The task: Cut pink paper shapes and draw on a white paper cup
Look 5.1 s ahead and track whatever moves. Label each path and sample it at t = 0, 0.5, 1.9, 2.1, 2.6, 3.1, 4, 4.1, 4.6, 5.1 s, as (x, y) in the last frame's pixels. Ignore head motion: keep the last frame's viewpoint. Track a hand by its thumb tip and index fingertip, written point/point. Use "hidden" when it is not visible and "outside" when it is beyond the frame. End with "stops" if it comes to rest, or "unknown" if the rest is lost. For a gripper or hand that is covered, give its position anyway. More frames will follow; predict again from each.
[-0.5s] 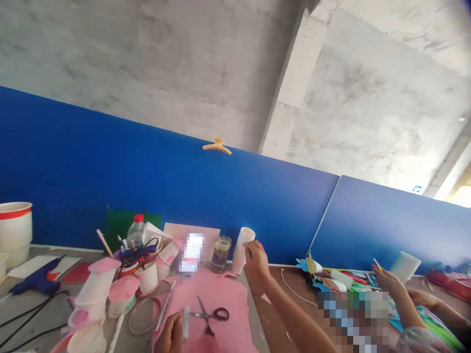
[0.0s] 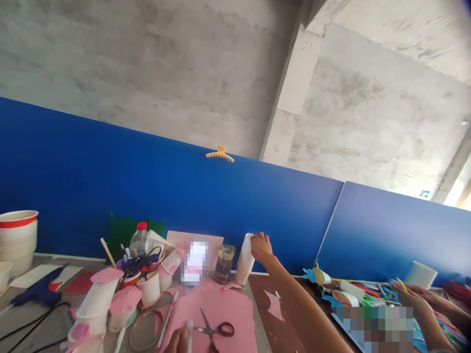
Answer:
white paper cup: (248, 245) (231, 268) (191, 323) (190, 323) (191, 326) (199, 330) (214, 339) stops
white marker with teal band: (120, 338) (120, 338) (120, 338) (120, 338) (120, 338) (120, 338) (120, 338) (123, 337) (136, 332) (148, 328)
black-handled scissors: (212, 332) (212, 332) (217, 333) (220, 332) (225, 328) (227, 334) stops
right hand: (254, 244)/(248, 243) (246, 257)/(236, 264) (228, 343)/(221, 333) (231, 339)/(225, 332) (233, 334)/(230, 331) (242, 311)/(236, 321) (243, 315)/(235, 320) (243, 316)/(235, 321) (239, 319)/(233, 323) (239, 322)/(233, 323)

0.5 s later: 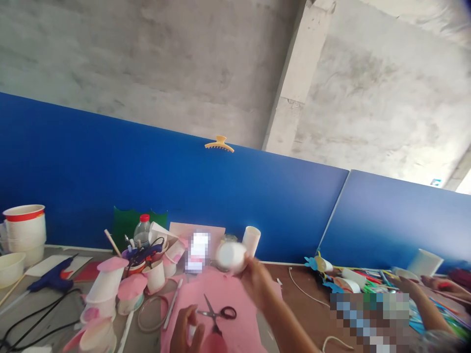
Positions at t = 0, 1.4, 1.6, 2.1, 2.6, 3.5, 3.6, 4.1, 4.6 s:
white paper cup: (232, 257) (194, 308) (193, 308) (194, 310) (201, 314) (215, 322) stops
white marker with teal band: (126, 331) (126, 331) (126, 331) (126, 331) (126, 331) (126, 331) (129, 329) (142, 320) (154, 313)
black-handled scissors: (216, 316) (220, 317) (223, 316) (228, 313) (230, 318) stops
right hand: (247, 247)/(237, 253) (231, 326)/(225, 317) (234, 323)/(228, 316) (236, 318)/(233, 315) (244, 298)/(238, 307) (245, 301)/(238, 306) (245, 302)/(237, 306) (241, 305)/(236, 308) (241, 307)/(236, 308)

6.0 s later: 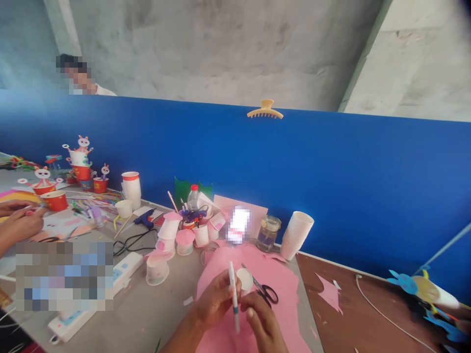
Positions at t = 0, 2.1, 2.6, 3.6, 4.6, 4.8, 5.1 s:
white paper cup: (244, 280) (244, 280) (244, 280) hidden (245, 283) (244, 285) (235, 270)
white marker with teal band: (234, 294) (212, 256) (247, 286) (259, 293) (279, 311) (279, 309) (270, 317)
white marker cap: (237, 323) hidden (256, 289) hidden hidden hidden (243, 288)
left hand: (236, 286)/(235, 289) (214, 258)/(215, 262) (243, 294)/(251, 312) unknown

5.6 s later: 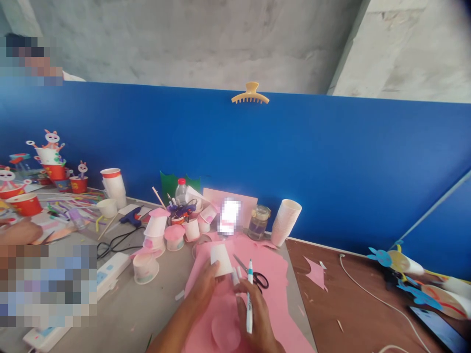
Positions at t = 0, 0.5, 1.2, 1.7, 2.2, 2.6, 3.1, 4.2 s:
pink paper circle: (225, 330) (218, 330) (249, 282) (249, 274) (236, 269) (213, 260) stops
white paper cup: (221, 260) (214, 255) (218, 258) (242, 309) (242, 302) (240, 301) (239, 291) (233, 289)
white marker with teal band: (249, 299) (225, 315) (273, 281) (272, 276) (277, 279) (262, 279) (277, 284) (254, 305)
left hand: (221, 259)/(228, 264) (214, 254)/(216, 253) (215, 257)/(220, 257) (235, 312)/(252, 301) (240, 309)/(252, 293) (239, 307)/(255, 288) (241, 294)/(247, 278) (242, 293)/(254, 281)
right hand: (241, 299)/(238, 285) (213, 331)/(214, 320) (263, 276)/(264, 267) (261, 271)/(265, 261) (265, 272)/(268, 265) (254, 278)/(252, 265) (271, 280)/(267, 269) (249, 306)/(250, 279)

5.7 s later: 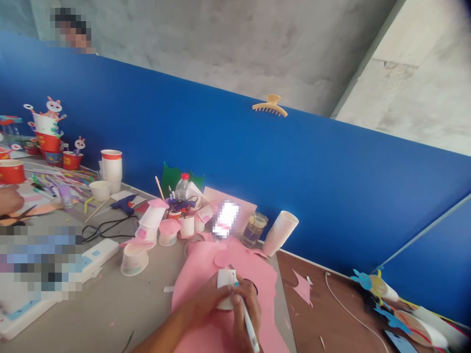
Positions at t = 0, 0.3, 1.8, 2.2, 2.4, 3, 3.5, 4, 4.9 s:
left hand: (239, 287)/(245, 285) (237, 289)/(244, 282) (233, 287)/(234, 280) (231, 292)/(236, 275) (230, 294)/(236, 271) (230, 294)/(235, 271) (234, 295)/(238, 270) (234, 296)/(237, 275) (233, 297)/(239, 271)
right hand: (233, 292)/(240, 277) (238, 294)/(236, 287) stops

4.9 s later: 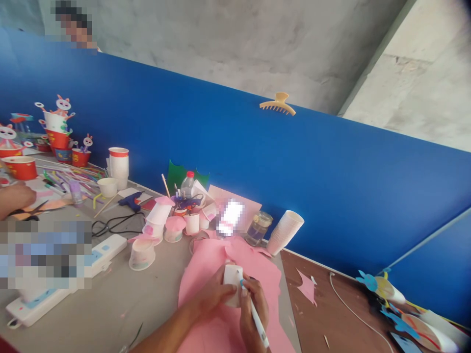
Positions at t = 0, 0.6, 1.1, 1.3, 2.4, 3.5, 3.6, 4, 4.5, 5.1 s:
white marker with teal band: (255, 313) (256, 309) (259, 306) (260, 305) (254, 312) (254, 312) (255, 311) (259, 304) (256, 311) (253, 313)
left hand: (239, 293)/(244, 268) (237, 293)/(243, 272) (235, 291)/(241, 267) (235, 290)/(241, 264) (233, 289)/(239, 265) (230, 286)/(237, 267) (230, 285)/(237, 266) (231, 284)/(238, 264) (232, 286)/(238, 265) (231, 288)/(238, 267)

